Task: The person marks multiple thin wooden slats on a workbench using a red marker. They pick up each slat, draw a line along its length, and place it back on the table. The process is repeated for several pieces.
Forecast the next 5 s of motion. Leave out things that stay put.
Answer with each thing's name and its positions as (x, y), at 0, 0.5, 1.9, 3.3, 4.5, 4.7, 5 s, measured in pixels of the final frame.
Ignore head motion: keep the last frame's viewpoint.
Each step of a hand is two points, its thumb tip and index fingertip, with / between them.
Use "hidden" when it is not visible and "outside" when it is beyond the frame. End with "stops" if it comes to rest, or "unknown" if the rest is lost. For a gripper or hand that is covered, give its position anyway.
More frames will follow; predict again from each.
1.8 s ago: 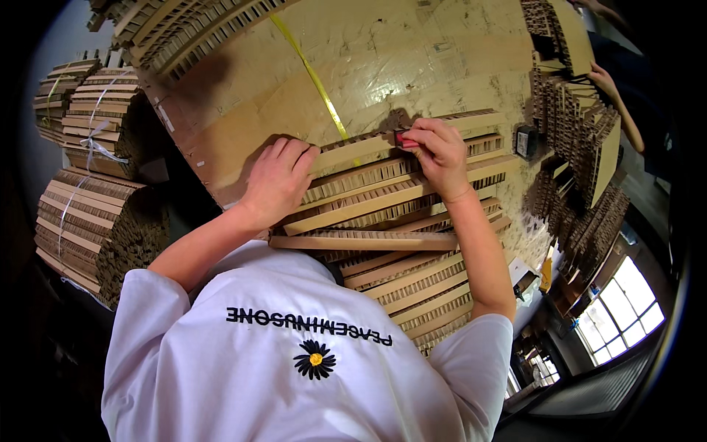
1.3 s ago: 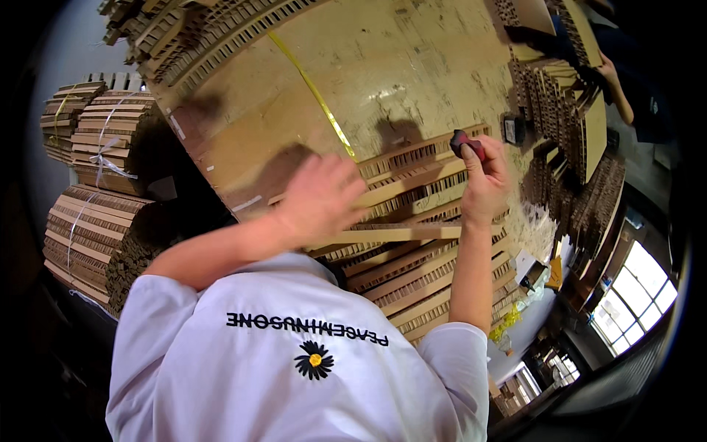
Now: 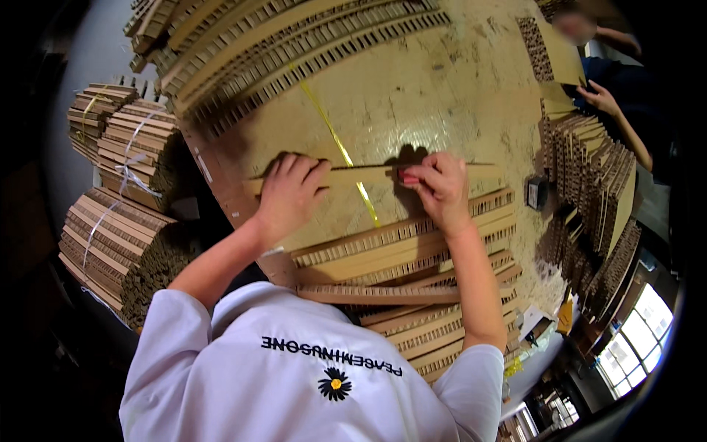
red and black stamp marker: (408, 176) (409, 176) (443, 193) (411, 162) (475, 209) (464, 225) (441, 193)
honeycomb cardboard strip: (370, 175) (367, 177) (358, 101) (358, 101) hidden hidden hidden
honeycomb cardboard strip: (398, 232) (398, 232) (387, 158) (352, 111) stops
honeycomb cardboard strip: hidden hidden (403, 245) (403, 245) (412, 245) (407, 231) (378, 153)
honeycomb cardboard strip: hidden hidden (405, 257) (405, 257) (413, 256) (408, 243) (378, 170)
left hand: (322, 191)/(327, 165) (323, 193)/(326, 170) (325, 187)/(335, 174) (350, 17)/outside (362, 275)/(370, 246) (355, 260)/(367, 227) (314, 187)/(325, 150)
right hand: (410, 182)/(412, 174) (408, 181)/(411, 176) (437, 200)/(444, 189) (410, 168)/(413, 160) (475, 211)/(481, 204) (458, 227)/(466, 220) (435, 196)/(441, 187)

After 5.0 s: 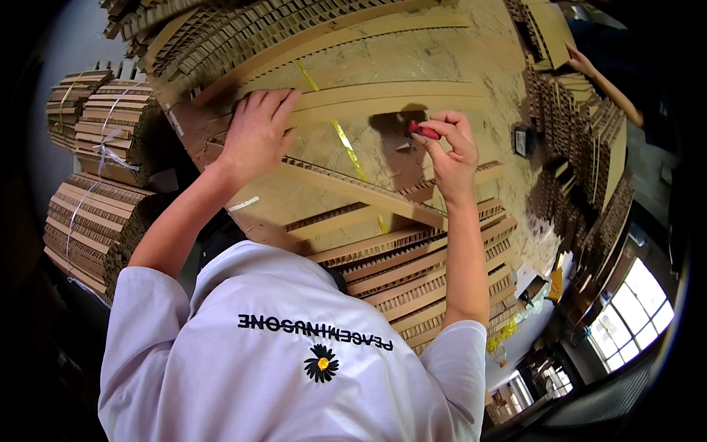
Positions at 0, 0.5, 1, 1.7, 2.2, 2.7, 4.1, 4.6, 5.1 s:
red and black stamp marker: (422, 130) (400, 86) (395, 89) (393, 89) (438, 103) (423, 104) (491, 148) (449, 163) (416, 118)
honeycomb cardboard strip: (353, 93) (346, 94) (336, 97) (332, 98) (349, 94) (349, 95) hidden hidden hidden
honeycomb cardboard strip: (353, 109) (348, 110) (339, 113) (333, 114) (352, 110) (351, 113) (332, 43) stops
honeycomb cardboard strip: (359, 191) (359, 191) (359, 191) (359, 203) (370, 187) (370, 187) (370, 187) (357, 127) (344, 115)
left hand: (289, 133)/(298, 93) (287, 135)/(298, 93) (289, 137)/(300, 95) (295, 213)/(308, 180) (315, 132)/(319, 106) (312, 129)/(317, 110) (286, 41)/(295, 15) (304, 149)/(324, 121) (302, 128)/(326, 100)
right hand: (416, 134)/(422, 124) (400, 93)/(400, 81) (397, 95)/(399, 83) (391, 94)/(394, 85) (431, 108)/(438, 96) (420, 111)/(425, 100) (491, 153)/(496, 145) (442, 170)/(452, 156) (413, 124)/(416, 113)

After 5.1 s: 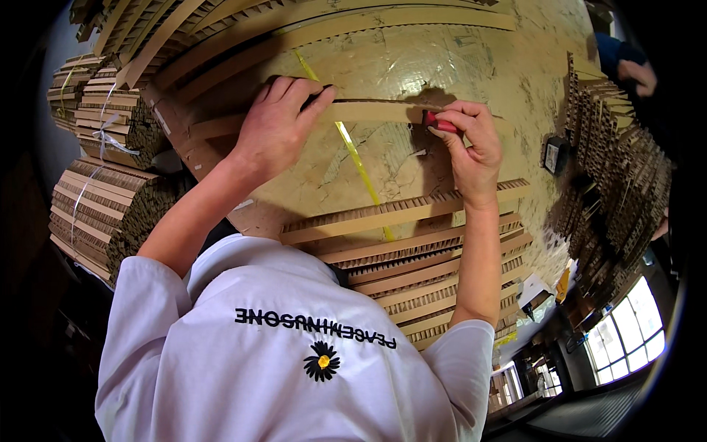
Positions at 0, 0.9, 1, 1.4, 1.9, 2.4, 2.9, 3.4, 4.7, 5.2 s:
red and black stamp marker: (439, 122) (434, 117) (435, 121) (435, 117) (486, 114) (477, 196) (405, 140) (400, 137) (540, 272) (413, 268)
honeycomb cardboard strip: (351, 112) (342, 113) (342, 113) (349, 112) (352, 88) (335, 25) (335, 25) (335, 25) hidden hidden
honeycomb cardboard strip: (400, 211) (400, 211) (400, 211) (400, 211) (400, 211) (410, 210) (355, 128) (345, 129) (340, 17) (340, 17)
honeycomb cardboard strip: hidden hidden hidden hidden hidden hidden hidden hidden (417, 273) (424, 245)
left hand: (303, 122)/(331, 91) outside outside (308, 128)/(309, 92) (276, 101)/(278, 76) (347, 235)/(359, 211) (272, 141)/(288, 115) (273, 142)/(291, 116) (302, 124)/(311, 81) (365, 247)/(374, 222)
right hand: (433, 127)/(439, 116) (429, 123)/(435, 113) (431, 127)/(437, 117) (428, 124)/(435, 114) (486, 121)/(493, 115) (472, 200)/(483, 191) (402, 147)/(407, 134) (396, 143)/(401, 130) (535, 274)/(542, 267) (418, 268)/(422, 262)

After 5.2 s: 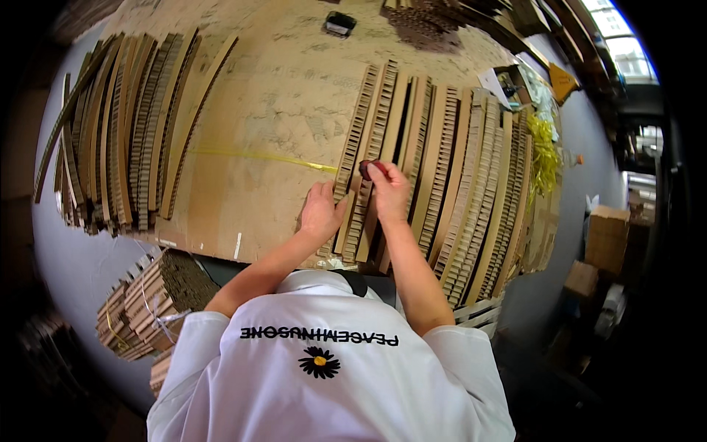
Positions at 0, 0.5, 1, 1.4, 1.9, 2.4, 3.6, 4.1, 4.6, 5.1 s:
red and black stamp marker: (371, 169) (294, 164) (307, 163) (353, 155) (335, 153) (292, 117) (261, 114) (268, 107) (277, 123) (272, 130)
honeycomb cardboard strip: (350, 149) (233, 133) (226, 141) (226, 141) (230, 139) (238, 144) (240, 147) (254, 134) hidden hidden
honeycomb cardboard strip: (373, 149) (253, 136) (254, 139) (249, 151) (249, 151) (249, 151) (249, 151) (249, 151) (249, 151) (259, 156)
honeycomb cardboard strip: hidden hidden (271, 140) (260, 158) stops
honeycomb cardboard strip: hidden hidden hidden (300, 166) (286, 170) stops
left hand: (343, 201)/(329, 183) (227, 179)/(216, 160) (256, 192)/(250, 170) (277, 216)/(277, 198) (222, 166)/(212, 157) (241, 168)/(225, 154) (242, 163)/(230, 152) (255, 159)/(245, 148) (166, 155)/(154, 145) (247, 175)/(239, 169)
right hand: (371, 164)/(371, 160) (294, 159)/(294, 156) (308, 157)/(307, 158) (358, 152)/(356, 149) (339, 148)/(336, 145) (295, 122)/(292, 114) (266, 114)/(257, 112) (268, 115)/(259, 113) (282, 124)/(271, 120) (277, 132)/(267, 128)

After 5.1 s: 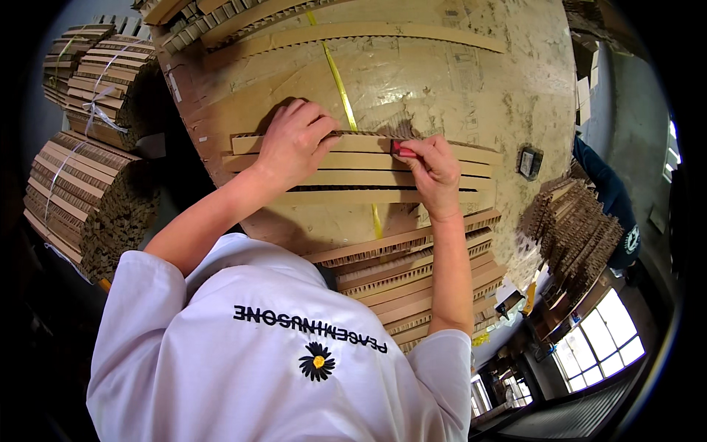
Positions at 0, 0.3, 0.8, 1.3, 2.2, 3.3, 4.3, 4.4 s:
red and black stamp marker: (402, 149) (402, 149) (402, 149) (420, 172) (405, 167) (412, 184) stops
honeycomb cardboard strip: (362, 144) (362, 145) (365, 144) (371, 127) (356, 28) hidden hidden hidden
honeycomb cardboard strip: (362, 178) (362, 178) (362, 178) (362, 178) (362, 178) (379, 178) (368, 177) (367, 177)
left hand: (331, 140)/(334, 128) (340, 143)/(342, 133) (345, 149)/(348, 133) (346, 136)/(360, 116) (349, 164)/(352, 154) (350, 177)/(356, 159) (347, 191)/(356, 170) (347, 191)/(356, 170)
right hand: (402, 154)/(404, 144) (402, 151)/(403, 143) (403, 154)/(403, 146) (417, 176)/(422, 167) (403, 172)/(409, 165) (410, 190)/(416, 181) stops

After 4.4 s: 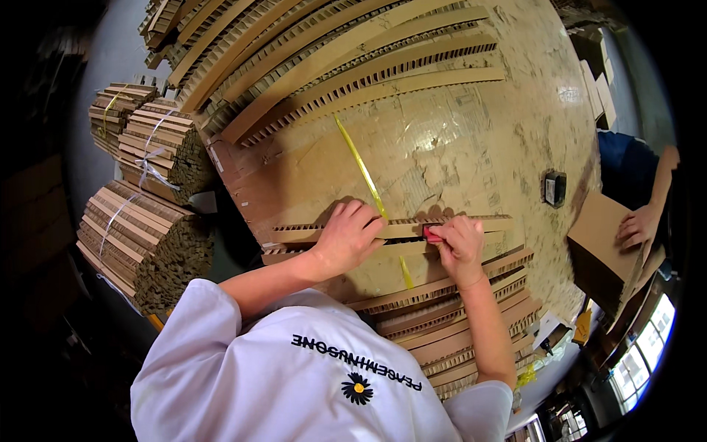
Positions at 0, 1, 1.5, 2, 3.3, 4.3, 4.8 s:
red and black stamp marker: (432, 233) (438, 247) (436, 248) (437, 250) (483, 340) (396, 249) (395, 244)
honeycomb cardboard strip: hidden (428, 290) (428, 290) (428, 290) (445, 308) (347, 184) (347, 184)
honeycomb cardboard strip: hidden hidden hidden hidden (436, 330) (358, 252) (360, 245)
left hand: (377, 243)/(382, 224) (371, 263)/(380, 238) (369, 258)/(380, 239) (363, 258)/(374, 239) (378, 285)/(390, 262) (320, 242)/(338, 233) (322, 244)/(337, 233)
right hand: (438, 237)/(434, 230) (435, 254)/(440, 246) (434, 254)/(438, 247) (437, 252)/(438, 246) (488, 340)/(489, 334) (392, 251)/(394, 245) (391, 249)/(394, 243)

